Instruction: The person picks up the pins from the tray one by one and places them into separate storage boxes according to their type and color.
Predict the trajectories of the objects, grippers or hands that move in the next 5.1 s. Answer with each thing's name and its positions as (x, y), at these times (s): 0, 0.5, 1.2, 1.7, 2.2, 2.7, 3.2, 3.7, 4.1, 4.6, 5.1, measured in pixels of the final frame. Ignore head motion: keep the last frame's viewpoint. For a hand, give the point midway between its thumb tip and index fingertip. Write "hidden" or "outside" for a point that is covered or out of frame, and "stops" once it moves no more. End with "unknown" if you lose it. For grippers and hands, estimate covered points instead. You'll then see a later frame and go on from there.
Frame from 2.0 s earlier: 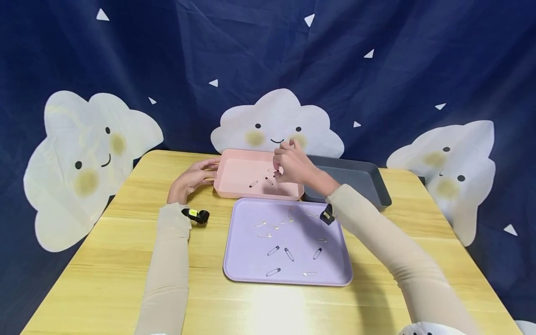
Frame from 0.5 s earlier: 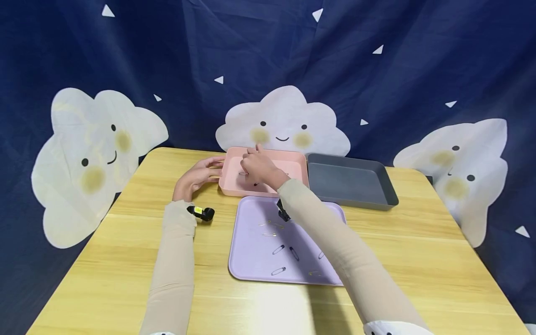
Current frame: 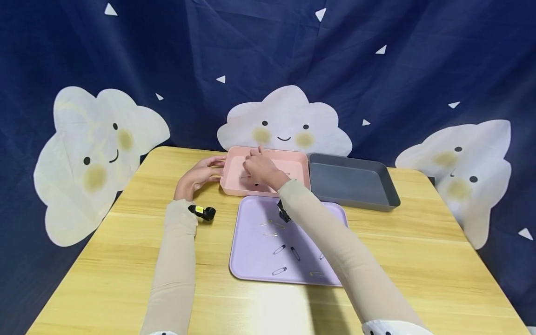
black safety pin: (296, 253) (296, 253) (296, 253) (296, 253) (296, 253) (296, 249) (298, 246) (297, 247) (295, 244) (295, 207) (294, 182)
right hand: (246, 177) (245, 177) (262, 189) (280, 225) (294, 250) (297, 253) (303, 249) (303, 248) (301, 243) (301, 207) (298, 181)

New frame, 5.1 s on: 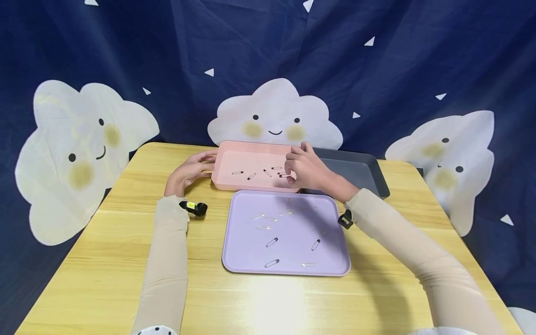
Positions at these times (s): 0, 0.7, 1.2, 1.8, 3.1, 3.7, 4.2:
right hand: (289, 175) (287, 173) (287, 176) (286, 175) (279, 230) (274, 244) (273, 244)

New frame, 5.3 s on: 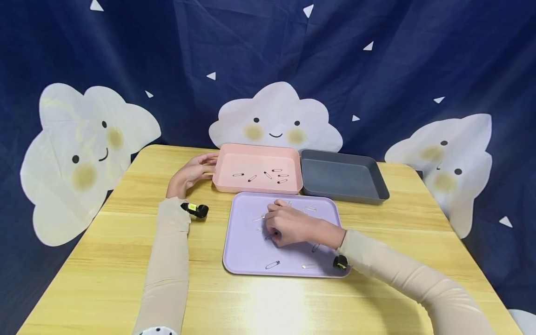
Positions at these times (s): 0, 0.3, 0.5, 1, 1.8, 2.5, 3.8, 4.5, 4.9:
black safety pin: (273, 234) (276, 216) (277, 201) (268, 178) (262, 179) stops
right hand: (274, 237) (275, 219) (275, 202) (270, 178) (266, 180) (266, 179) (271, 222) (275, 262) (273, 263)

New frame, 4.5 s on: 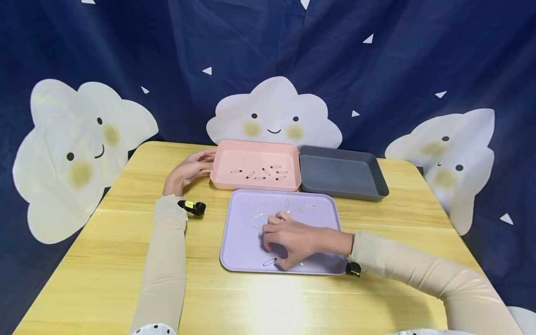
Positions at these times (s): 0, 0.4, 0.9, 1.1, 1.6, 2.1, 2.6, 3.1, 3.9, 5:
black safety pin: (270, 262) (270, 262) (266, 258) (266, 258) (265, 255) (266, 251) (266, 219) (262, 169) (256, 159) (252, 166)
right hand: (272, 260) (270, 261) (270, 259) (270, 259) (269, 255) (270, 252) (266, 217) (261, 169) (259, 158) (258, 163)

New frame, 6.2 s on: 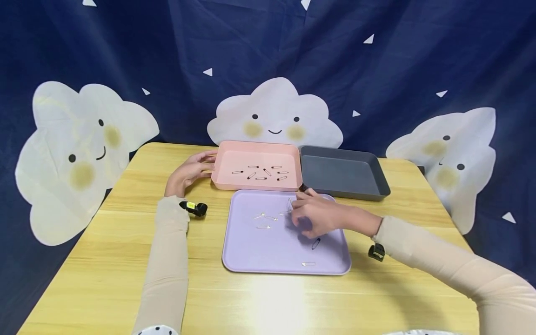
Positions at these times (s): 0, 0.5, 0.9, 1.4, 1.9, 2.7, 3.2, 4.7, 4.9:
black safety pin: (316, 244) (316, 244) (314, 243) (310, 240) (306, 233) (282, 179) (275, 160) (280, 158) (281, 159)
right hand: (300, 231) (319, 243) (318, 243) (314, 242) (307, 235) (284, 179) (279, 160) (285, 159) (285, 161)

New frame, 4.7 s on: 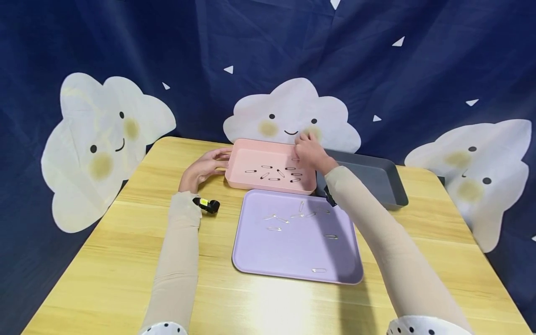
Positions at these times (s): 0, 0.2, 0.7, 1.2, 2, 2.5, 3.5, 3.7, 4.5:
left hand: (229, 157) (229, 157) (230, 157) (229, 158) (227, 149) (265, 141) (315, 214) stops
right hand: (300, 161) (300, 162) (302, 163) (308, 160) (351, 153) (393, 155) (408, 185) stops

